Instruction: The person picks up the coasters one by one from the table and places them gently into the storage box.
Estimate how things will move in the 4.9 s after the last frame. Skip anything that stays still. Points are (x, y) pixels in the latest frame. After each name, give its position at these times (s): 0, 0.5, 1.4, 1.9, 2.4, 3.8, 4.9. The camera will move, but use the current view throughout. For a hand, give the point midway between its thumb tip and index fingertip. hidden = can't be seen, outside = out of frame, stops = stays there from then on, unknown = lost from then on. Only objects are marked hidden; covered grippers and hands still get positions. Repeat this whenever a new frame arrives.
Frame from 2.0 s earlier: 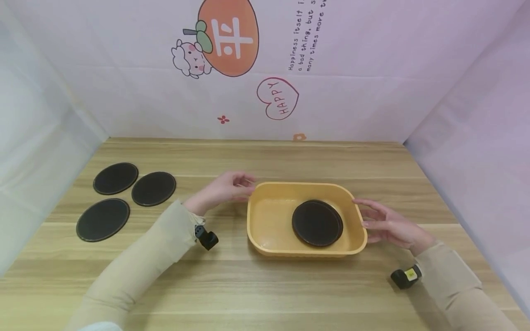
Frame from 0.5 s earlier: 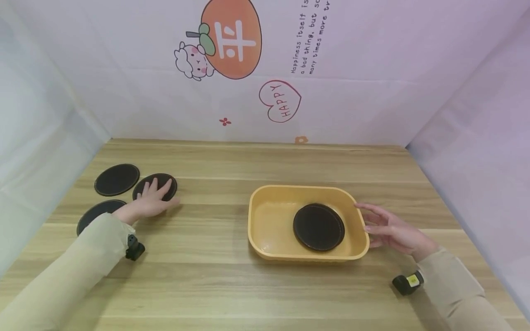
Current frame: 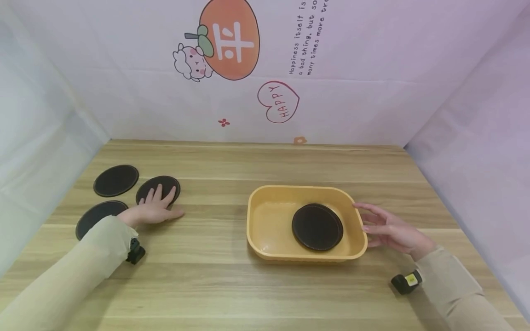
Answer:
round black coaster: (158, 192) (173, 201) (188, 210) (188, 210) (188, 210) (186, 211) (202, 186)
left hand: (186, 198) (197, 209) (208, 214) (207, 213) (204, 209) (182, 202) (192, 178)

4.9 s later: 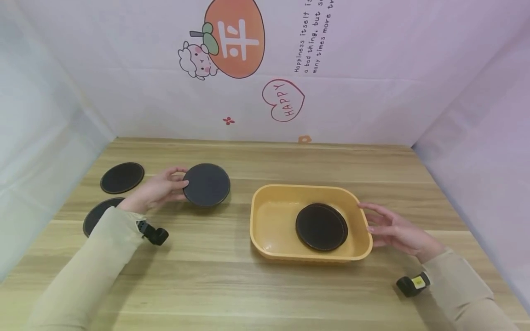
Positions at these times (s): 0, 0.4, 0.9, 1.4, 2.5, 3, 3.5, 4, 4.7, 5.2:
round black coaster: (206, 185) (233, 170) (287, 172) (329, 199) (321, 225) stops
left hand: (196, 177) (219, 164) (274, 164) (320, 185) (313, 204) (311, 204) (308, 194) (276, 188) (174, 197) unknown

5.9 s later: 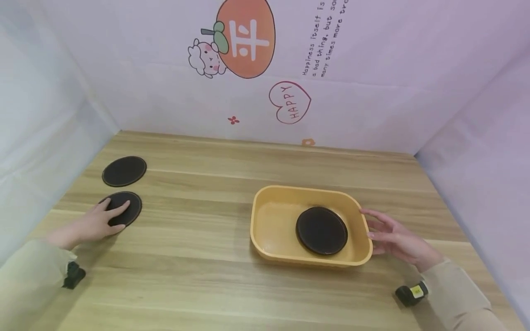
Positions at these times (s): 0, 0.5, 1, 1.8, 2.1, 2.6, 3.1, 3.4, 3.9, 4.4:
round black coaster: (118, 211) (150, 206) (174, 205) (180, 211) (182, 217) (186, 224) (191, 222) (204, 202) (245, 173) (303, 180)
left hand: (131, 215) (163, 213) (187, 212) (192, 207) (186, 207) (185, 209) (187, 208) (196, 192) (232, 164) (290, 167)

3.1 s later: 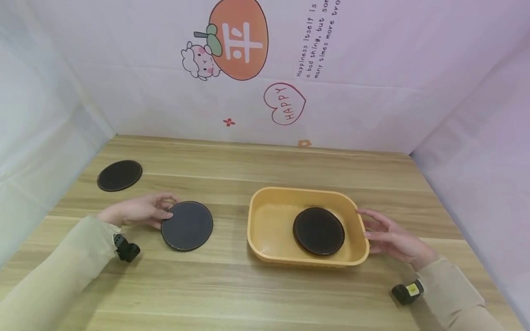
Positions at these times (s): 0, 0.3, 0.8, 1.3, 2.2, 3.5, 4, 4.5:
round black coaster: (187, 225) (200, 205) (241, 175) (298, 181) (316, 222) (319, 231) stops
left hand: (183, 211) (192, 195) (228, 166) (286, 168) (312, 205) (308, 215) (313, 199) (282, 174)

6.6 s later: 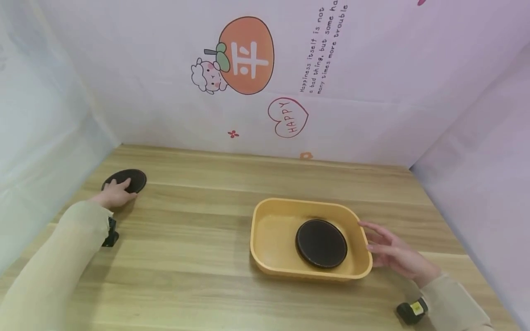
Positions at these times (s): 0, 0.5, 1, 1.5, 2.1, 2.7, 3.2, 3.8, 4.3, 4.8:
round black coaster: hidden hidden (128, 185) (132, 190) (139, 196) (146, 202) (154, 206) (164, 212) (165, 212) (160, 214)

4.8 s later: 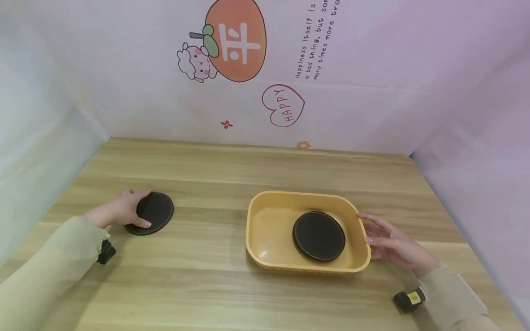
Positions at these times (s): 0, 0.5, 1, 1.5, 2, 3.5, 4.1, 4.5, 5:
round black coaster: (150, 212) (140, 213) (152, 216) (166, 196) (198, 182) (327, 212) (324, 228) (321, 230) hidden
left hand: (157, 208) (141, 205) (147, 205) (159, 189) (189, 174) (322, 194) (322, 209) (316, 212) unknown

